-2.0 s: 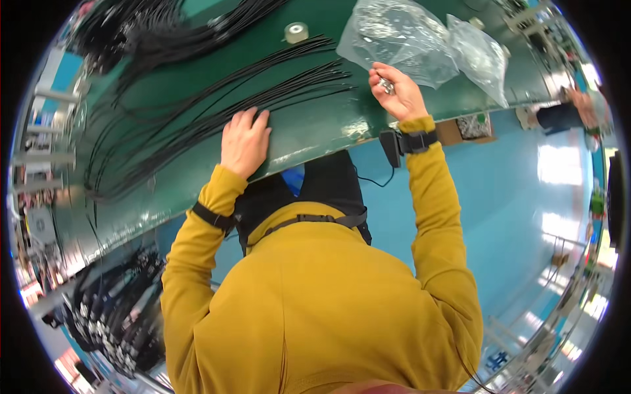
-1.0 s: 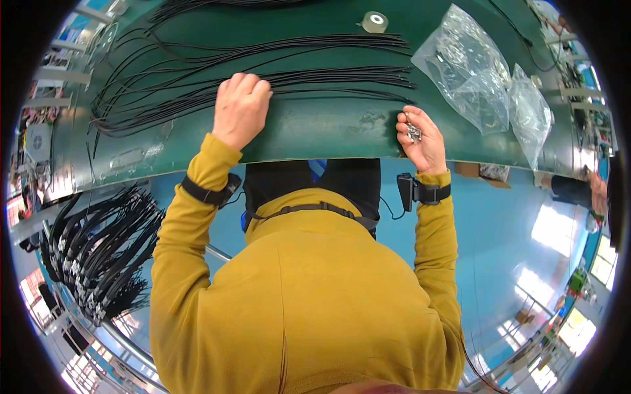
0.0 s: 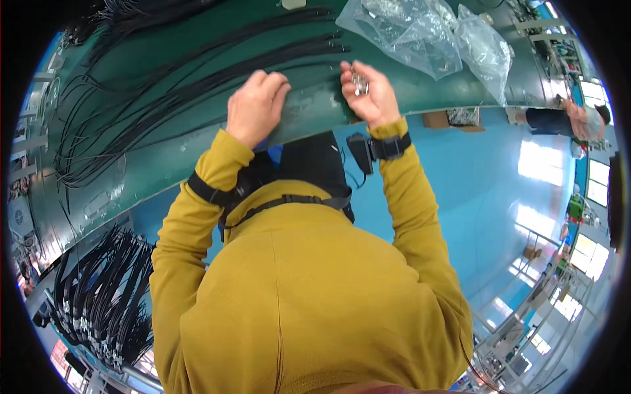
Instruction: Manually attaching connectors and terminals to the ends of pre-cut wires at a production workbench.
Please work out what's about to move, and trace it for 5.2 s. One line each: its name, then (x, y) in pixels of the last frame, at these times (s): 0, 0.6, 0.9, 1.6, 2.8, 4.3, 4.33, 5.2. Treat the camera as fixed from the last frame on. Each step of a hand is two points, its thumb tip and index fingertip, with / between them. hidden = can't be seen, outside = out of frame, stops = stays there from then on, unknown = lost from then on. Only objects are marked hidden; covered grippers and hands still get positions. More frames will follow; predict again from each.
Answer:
handful of small metal connectors: (360, 85) (412, 135) (357, 138) (346, 113) (345, 117) (326, 120) (325, 121) (305, 106)
thin black cable: (175, 137) (283, 86) (281, 84) (194, 139) (160, 150) (186, 144) (186, 144) (167, 151)
left hand: (287, 87)/(283, 85) (276, 91)/(271, 84) (271, 88)/(273, 81) (284, 108)/(288, 103) (313, 109)/(311, 103) (296, 133)/(298, 131) (295, 133)/(298, 131) (272, 120)/(276, 114)
right hand: (355, 62)/(351, 61) (418, 121)/(413, 112) (364, 114)/(354, 111) (340, 93)/(335, 92) (347, 89)/(327, 96) (326, 101)/(316, 106) (324, 101)/(314, 105) (300, 84)/(292, 88)

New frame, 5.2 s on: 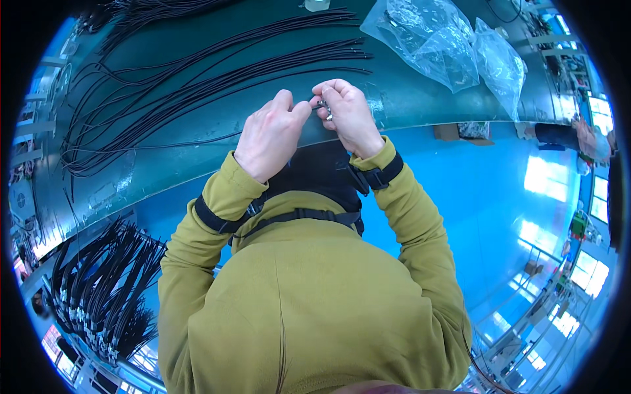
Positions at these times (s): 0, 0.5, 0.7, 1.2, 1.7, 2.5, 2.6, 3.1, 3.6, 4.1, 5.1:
handful of small metal connectors: (325, 110) (325, 111) (327, 114) (332, 121) (385, 111) hidden hidden hidden (383, 98) (377, 99) (370, 89)
thin black cable: (182, 145) (180, 141) (179, 140) (180, 137) (173, 147) (210, 137) (211, 135) (309, 118) (178, 149) stops
thin black cable: (222, 96) (222, 96) (222, 96) (222, 96) (222, 96) (222, 96) (222, 96) (368, 64) (373, 59) (220, 100) (190, 123)
left hand: (292, 121)/(297, 116) (291, 118)/(292, 115) (300, 113)/(302, 105) (301, 100)/(299, 96) (164, 150)/(161, 148) (139, 161)/(139, 153) (139, 155)/(137, 142) (317, 81)/(322, 74) (319, 73)/(321, 69) (320, 81)/(323, 77) (313, 86)/(315, 81)
right hand: (322, 87)/(313, 90) (320, 87)/(312, 91) (308, 87)/(301, 89) (318, 91)/(316, 94) (374, 88)/(371, 88) (358, 101)/(364, 105) (356, 99)/(361, 104) (354, 102)/(359, 105) (364, 89)/(369, 97) (372, 77)/(362, 74) (354, 85)/(347, 80)

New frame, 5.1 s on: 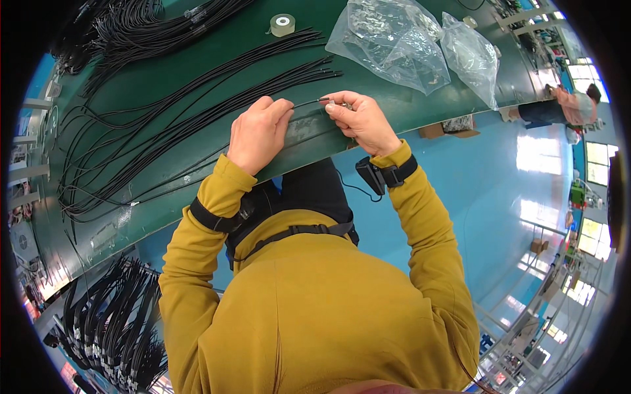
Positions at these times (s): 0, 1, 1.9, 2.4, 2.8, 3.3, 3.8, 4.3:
handful of small metal connectors: (343, 106) (332, 113) (333, 125) (335, 126) (325, 122) (332, 104) hidden hidden
left hand: (288, 113)/(289, 108) (298, 113)/(298, 106) (294, 116)/(294, 113) (293, 120)/(292, 117) (297, 117)/(297, 108) (286, 119)/(282, 116) (156, 179)/(155, 177) (134, 196)/(132, 193)
right hand: (327, 105)/(320, 101) (312, 99)/(306, 101) (316, 103)/(307, 105) (314, 104)/(307, 108) (307, 98)/(302, 105) (314, 102)/(314, 105) (352, 105)/(353, 108) (351, 107)/(353, 109)

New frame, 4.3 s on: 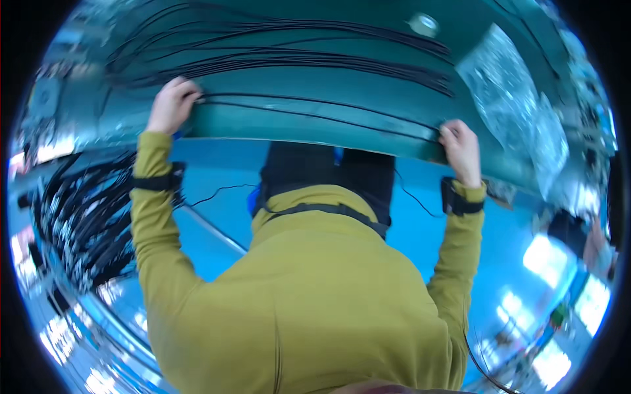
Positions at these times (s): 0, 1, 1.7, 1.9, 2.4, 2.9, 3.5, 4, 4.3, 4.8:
handful of small metal connectors: hidden (453, 129) (462, 134) (464, 135) (461, 141) (458, 140) (448, 140) (445, 145) (438, 148) hidden
thin black cable: hidden hidden (360, 65) (309, 71) (322, 79) (330, 82) (337, 95) (338, 95) (340, 94) (329, 91)
thin black cable: hidden hidden (328, 63) (255, 60) (276, 58) stops
bundle of black cables: (251, 61) (264, 59) (253, 47) (264, 39) stops
left hand: (195, 95)/(194, 92) (341, 73)/(340, 65) (331, 63)/(331, 57) (360, 80)/(361, 73) (401, 95)/(404, 90) (401, 98)/(407, 93) (428, 109)/(429, 103) (425, 113)/(425, 110) (425, 119)/(426, 117) (421, 110)/(419, 107)
right hand: (443, 128)/(443, 131) (447, 108)/(437, 111) (464, 114)/(457, 111) (465, 114)/(457, 110) (465, 115)/(458, 117) (464, 115)/(455, 116) (453, 117)/(440, 112) (445, 117)/(434, 109) (436, 114)/(428, 112) (443, 111)/(438, 117)

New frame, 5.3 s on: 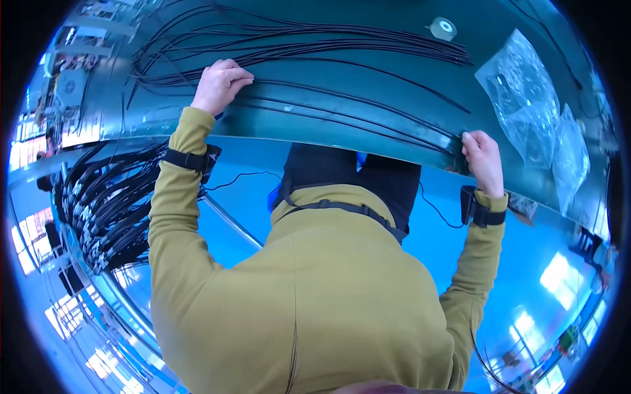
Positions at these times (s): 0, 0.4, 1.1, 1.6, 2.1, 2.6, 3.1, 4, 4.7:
thin black cable: (276, 83) (265, 92) (308, 96) stops
thin black cable: (296, 59) (296, 59) (335, 50) (289, 80) (301, 78) (301, 78) (297, 79) (300, 78) (294, 77)
left hand: (250, 81)/(250, 77) (222, 91)/(221, 88) (317, 53)/(318, 45) (424, 123)/(426, 113) (448, 123)/(446, 119) (446, 118)/(445, 114) (436, 112)/(437, 109) (440, 107)/(444, 102) (437, 117)/(442, 113)
right hand: (464, 135)/(464, 146) (461, 144)/(462, 155) (482, 134)/(474, 133) (481, 134)/(473, 129) (483, 136)/(477, 135) (479, 126)/(475, 128) (462, 112)/(459, 117) (466, 119)/(465, 120) (454, 124)/(462, 126)

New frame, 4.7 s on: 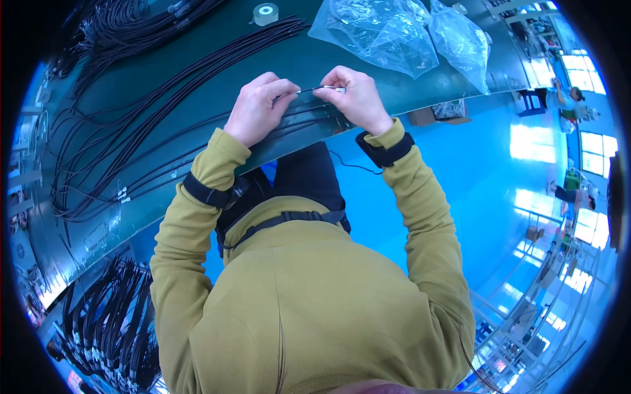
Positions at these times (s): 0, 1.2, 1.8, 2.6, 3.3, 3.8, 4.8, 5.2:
handful of small metal connectors: hidden hidden hidden hidden (358, 93) (353, 89) (324, 105) hidden
thin black cable: (182, 132) (266, 96) (267, 95) (216, 122) (201, 129) (193, 131) (181, 136) (171, 142)
left hand: (293, 97)/(296, 90) (275, 93)/(276, 90) (258, 94)/(256, 95) (263, 99)/(262, 98) (263, 102)/(263, 99) (256, 96)/(255, 96) stops
right hand: (316, 91)/(325, 87) (288, 84)/(288, 92) (302, 78)/(303, 84) (343, 72)/(339, 76) (345, 78)/(343, 81) (340, 73)/(337, 76) (327, 70)/(316, 81) (284, 112)/(286, 112)

